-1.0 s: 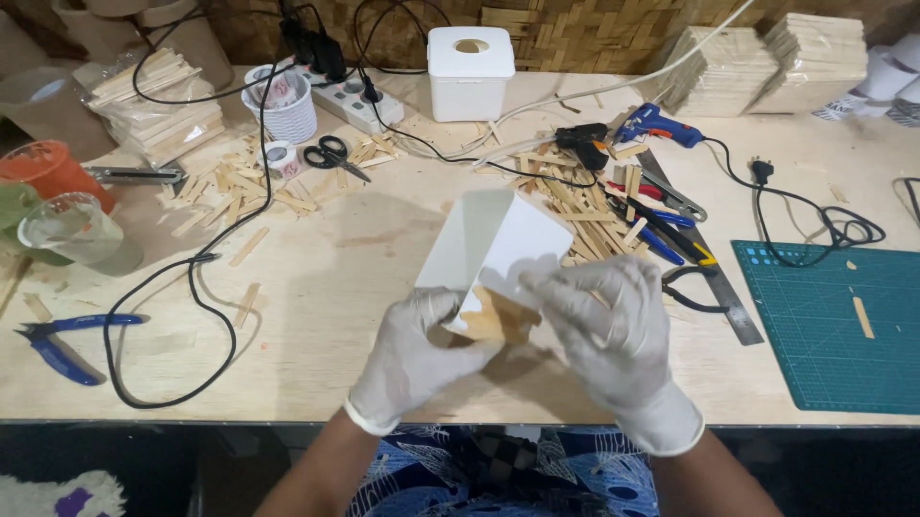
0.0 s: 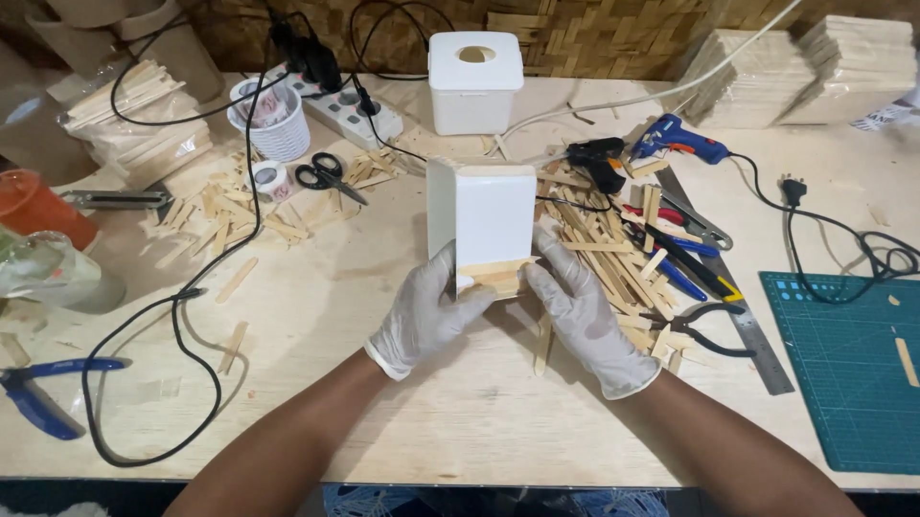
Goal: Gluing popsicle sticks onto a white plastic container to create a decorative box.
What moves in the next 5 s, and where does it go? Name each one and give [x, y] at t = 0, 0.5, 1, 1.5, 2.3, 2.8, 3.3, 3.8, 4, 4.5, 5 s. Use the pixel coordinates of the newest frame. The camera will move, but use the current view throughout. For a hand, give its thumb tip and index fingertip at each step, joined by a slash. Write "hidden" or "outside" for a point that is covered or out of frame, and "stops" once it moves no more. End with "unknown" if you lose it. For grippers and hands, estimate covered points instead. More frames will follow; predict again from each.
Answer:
white plastic container with popsicle sticks: [483, 227] [475, 245] [474, 251] [469, 253] [473, 247] [471, 252] [470, 251] [469, 254] [467, 256] [460, 234] [471, 239]
short wooden popsicle stick: [493, 267] [487, 293] [494, 301] [495, 306] [518, 290] [514, 294] [503, 293] [494, 302] [494, 305] [456, 289] [464, 299]
left hand: [499, 284]/[494, 258] [471, 263]/[465, 308] [471, 308]/[469, 321] [462, 317]/[481, 313] [492, 293]/[486, 324] [492, 295]/[479, 326] [476, 289]/[470, 314] [472, 307]/[479, 313] [467, 317]/[474, 324] [455, 260]/[468, 224] [454, 270]/[477, 264]
right hand: [527, 266]/[528, 225] [508, 293]/[514, 257] [509, 292]/[514, 263] [506, 295]/[512, 269] [483, 297]/[506, 259] [473, 309]/[503, 263] [494, 299]/[506, 266] [501, 292]/[501, 275] [502, 299]/[505, 280] [557, 234]/[528, 235] [487, 309]/[497, 271]

